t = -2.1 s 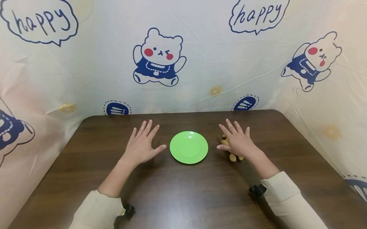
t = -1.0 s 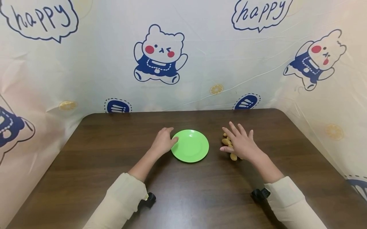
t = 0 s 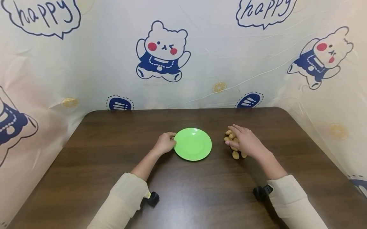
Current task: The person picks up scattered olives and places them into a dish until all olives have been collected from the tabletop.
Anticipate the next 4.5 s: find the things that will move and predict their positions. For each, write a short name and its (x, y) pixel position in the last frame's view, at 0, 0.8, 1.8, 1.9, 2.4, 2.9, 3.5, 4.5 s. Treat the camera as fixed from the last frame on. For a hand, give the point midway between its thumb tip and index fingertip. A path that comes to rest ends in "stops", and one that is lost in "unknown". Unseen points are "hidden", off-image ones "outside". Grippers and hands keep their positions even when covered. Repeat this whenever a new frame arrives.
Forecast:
tan olive: hidden (239, 137) (240, 137) (240, 136) (237, 132) (229, 129) (213, 126) (187, 134)
right hand: (222, 135) (235, 134) (236, 138) (236, 137) (233, 132) (225, 130) (208, 128) (182, 135)

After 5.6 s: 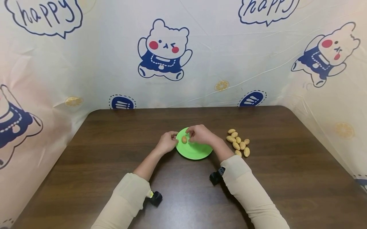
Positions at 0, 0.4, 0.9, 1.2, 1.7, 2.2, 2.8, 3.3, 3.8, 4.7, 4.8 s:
tan olive: (247, 152) (247, 152) (247, 152) (247, 152) (247, 152) (246, 151) (245, 151) (242, 148) (234, 146) (209, 143) (206, 144)
right hand: (182, 137) (190, 133) (207, 135) (218, 138) (235, 145) (241, 152) (242, 153) (238, 150) (231, 148) (204, 145) (201, 145)

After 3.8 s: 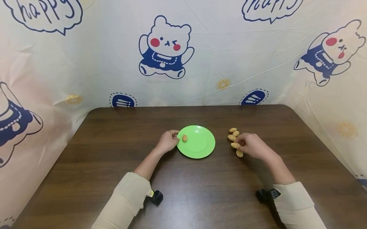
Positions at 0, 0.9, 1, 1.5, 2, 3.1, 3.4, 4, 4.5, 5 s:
tan olive: (236, 146) (211, 142) (208, 143) (195, 142) (189, 143) stops
right hand: (232, 147) (205, 144) (202, 144) (190, 143) (184, 144) (190, 143) (197, 142) (213, 138) (224, 136) (227, 137)

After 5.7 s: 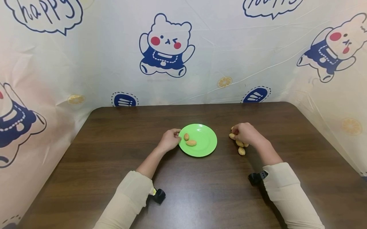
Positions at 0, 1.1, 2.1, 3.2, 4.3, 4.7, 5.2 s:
tan olive: (232, 136) (231, 136) (223, 133) (206, 131) (195, 136) stops
right hand: (227, 137) (227, 137) (218, 134) (200, 131) (188, 137) stops

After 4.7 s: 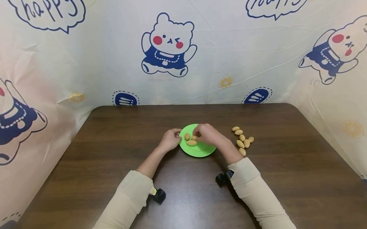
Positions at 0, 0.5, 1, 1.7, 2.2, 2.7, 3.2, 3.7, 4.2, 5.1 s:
tan olive: (240, 144) (240, 144) (240, 144) (240, 144) (240, 144) (240, 144) (239, 144) (238, 143) (238, 143) (229, 137)
right hand: (189, 139) (189, 139) (196, 136) (214, 138) (225, 139) (233, 142) (233, 143) (232, 143) (232, 142) (223, 138)

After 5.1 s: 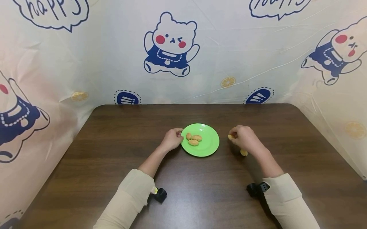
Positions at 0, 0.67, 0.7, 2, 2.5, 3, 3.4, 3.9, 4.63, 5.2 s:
tan olive: (231, 137) (217, 137) (216, 137) (200, 147) stops
right hand: (225, 138) (210, 138) (210, 138) (194, 148) (193, 148) (193, 147) (197, 145) (208, 143) (229, 143) (236, 147)

